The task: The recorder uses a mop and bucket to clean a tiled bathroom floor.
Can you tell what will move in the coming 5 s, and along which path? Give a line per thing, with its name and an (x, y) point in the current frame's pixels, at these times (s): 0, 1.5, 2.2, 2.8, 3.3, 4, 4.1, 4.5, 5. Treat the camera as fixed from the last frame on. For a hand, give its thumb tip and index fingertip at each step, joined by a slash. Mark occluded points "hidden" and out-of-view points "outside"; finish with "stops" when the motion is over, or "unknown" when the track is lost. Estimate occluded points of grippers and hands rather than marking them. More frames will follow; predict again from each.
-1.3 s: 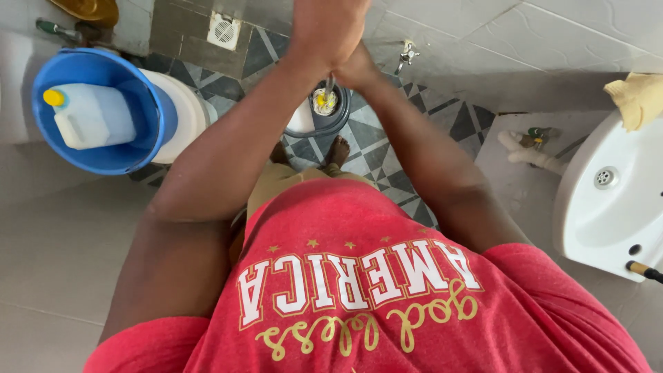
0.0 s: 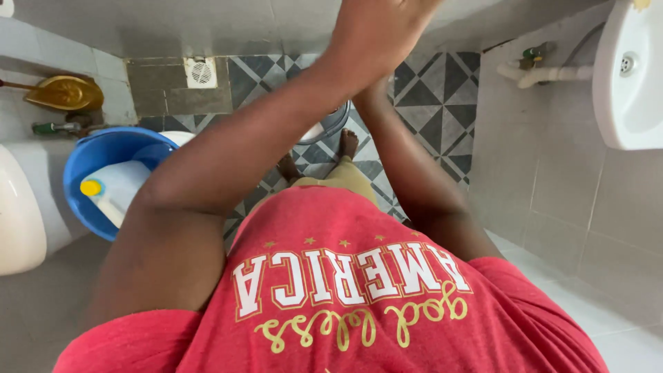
string mop with wooden handle: (337, 108) (417, 3) (405, 22) (401, 30) (416, 30) (401, 48) (389, 48) (385, 46) (406, 55)
left hand: outside/(419, 1) (462, 10)/(434, 10) (449, 20)/(431, 28) (430, 29)/(415, 27) (446, 32)/(427, 33) (436, 40)/(410, 49) (427, 50)/(405, 56) (416, 38)/(405, 45) (434, 57)/(413, 62)
right hand: (352, 30)/(362, 5) (359, 39)/(361, 21) (358, 57)/(352, 41) (357, 57)/(365, 39) (369, 52)/(379, 43) (358, 66)/(357, 48) (353, 66)/(349, 53) (361, 50)/(358, 42) (372, 68)/(369, 58)

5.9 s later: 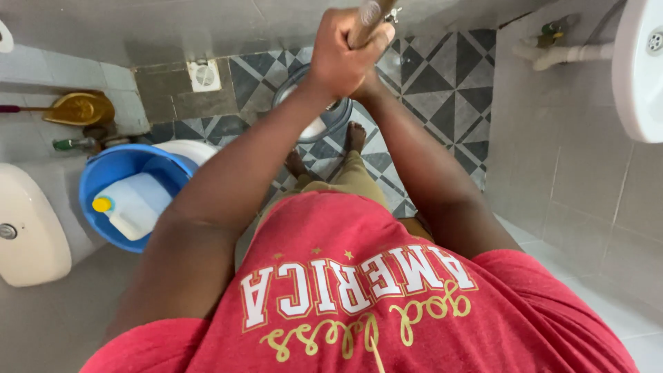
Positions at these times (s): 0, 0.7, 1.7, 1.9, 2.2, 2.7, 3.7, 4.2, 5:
string mop with wooden handle: (363, 31) (428, 44) (382, 39) (387, 40) (426, 28) (436, 41) (461, 76) (471, 119) (483, 177)
left hand: (391, 31)/(373, 44) (447, 59)/(421, 54) (413, 35)/(404, 27) (421, 30)/(405, 30) (449, 30)/(435, 29) (450, 47)/(435, 47) (463, 103)/(446, 95) outside (481, 184)/(494, 176)
right hand: (335, 54)/(333, 35) (361, 64)/(379, 45) (372, 34)/(364, 27) (360, 48)/(346, 38) (361, 56)/(370, 40) (367, 60)/(379, 49) (386, 70)/(387, 56) (466, 95)/(495, 78) (437, 154)/(446, 148)

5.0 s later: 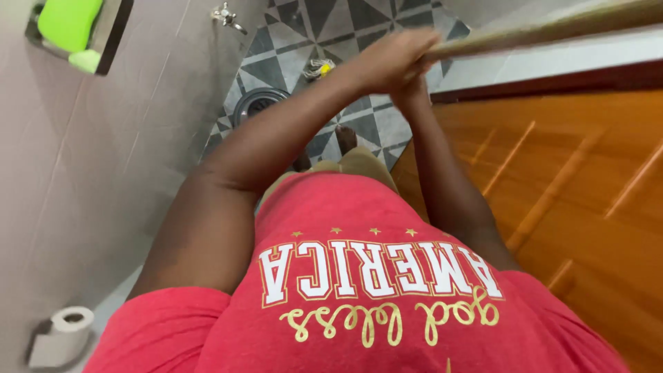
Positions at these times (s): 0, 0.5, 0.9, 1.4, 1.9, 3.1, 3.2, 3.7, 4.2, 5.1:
string mop with wooden handle: (435, 52) (377, 141) (372, 157) (406, 227) (373, 160) (363, 138) (369, 162) (371, 146) (351, 155) (392, 178)
left hand: (434, 66)/(436, 49) (391, 180)/(391, 175) (373, 173)/(368, 170) (401, 251)/(393, 238) (361, 184)/(360, 179) (351, 172)/(351, 166) (363, 199)/(360, 195) (364, 178)/(364, 175) (344, 182)/(343, 175) (377, 183)/(379, 181)
right hand: (388, 75)/(389, 63) (470, 248)/(426, 243) (413, 243)/(399, 254) (458, 330)/(436, 342) (411, 249)/(392, 260) (415, 220)/(399, 241) (435, 253)/(419, 273) (433, 240)/(419, 257) (428, 235)/(407, 247) (415, 262)/(411, 250)

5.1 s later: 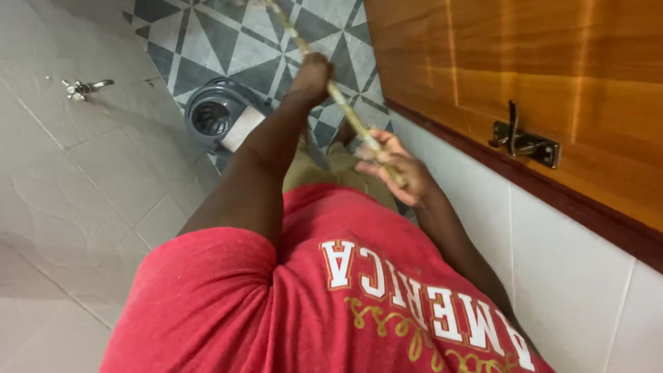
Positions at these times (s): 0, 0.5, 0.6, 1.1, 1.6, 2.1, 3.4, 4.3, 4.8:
string mop with wooden handle: (321, 75) (381, 142) (383, 147) (283, 108) (390, 99) (314, 37) (265, 7) outside outside
left hand: (331, 83)/(332, 78) (407, 171)/(402, 162) (410, 175)/(406, 169) (314, 130)/(311, 126) (399, 147)/(400, 143) (337, 84)/(336, 73) (324, 64)/(312, 56) (287, 15)/(283, 1) outside
right hand: (389, 147)/(381, 137) (487, 241)/(476, 220) (490, 250)/(482, 228) (380, 176)/(373, 160) (444, 241)/(451, 217) (399, 138)/(395, 110) (374, 97)/(370, 69) (343, 1)/outside outside

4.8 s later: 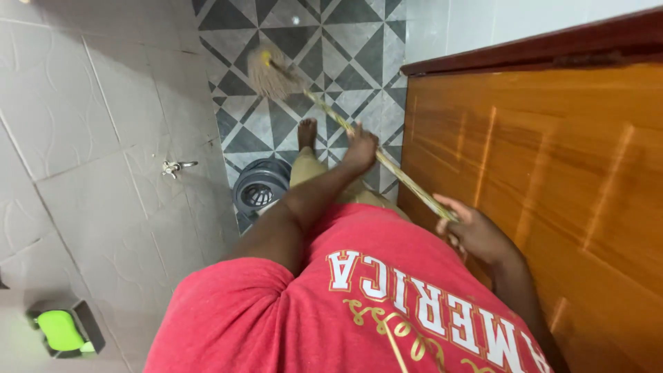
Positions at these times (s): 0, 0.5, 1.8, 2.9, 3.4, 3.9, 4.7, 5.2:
string mop with wooden handle: (347, 128) (272, 75) (355, 169) (391, 227) (381, 129) (386, 198) (386, 157) (385, 272)
left hand: (378, 152)/(374, 143) (300, 106)/(297, 99) (363, 227)/(363, 222) (384, 266)/(384, 261) (371, 147)/(375, 131) (372, 235)/(370, 233) (369, 185)/(373, 175) (364, 306)/(366, 301)
right hand: (441, 221)/(434, 199) (337, 170)/(333, 139) (374, 253)/(380, 238) (415, 372)/(416, 356) (381, 235)/(382, 222) (380, 335)/(391, 321) (374, 270)/(383, 252) outside

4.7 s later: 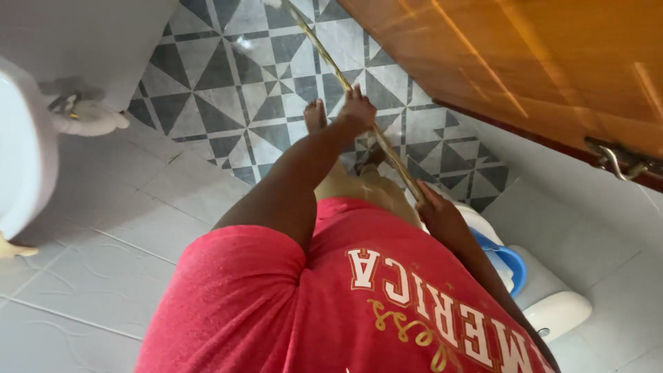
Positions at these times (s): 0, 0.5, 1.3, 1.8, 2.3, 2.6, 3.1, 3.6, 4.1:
string mop with wooden handle: (349, 91) (454, 180) (387, 175) (467, 203) (364, 165) (341, 194) (453, 187) (456, 180) (344, 210)
left hand: (369, 123)/(364, 111) (466, 222)/(465, 216) (395, 181)/(394, 166) (480, 218)/(478, 214) (390, 168)/(383, 151) (364, 192)/(359, 188) (477, 190)/(473, 182) (471, 179)/(466, 174) (372, 195)/(367, 190)
right hand: (420, 204)/(418, 179) (545, 350)/(545, 321) (484, 268)/(474, 244) (585, 317)/(576, 288) (475, 242)/(458, 215) (443, 230)/(427, 212) (611, 266)/(590, 236) (603, 252)/(581, 225) (450, 229)/(428, 218)

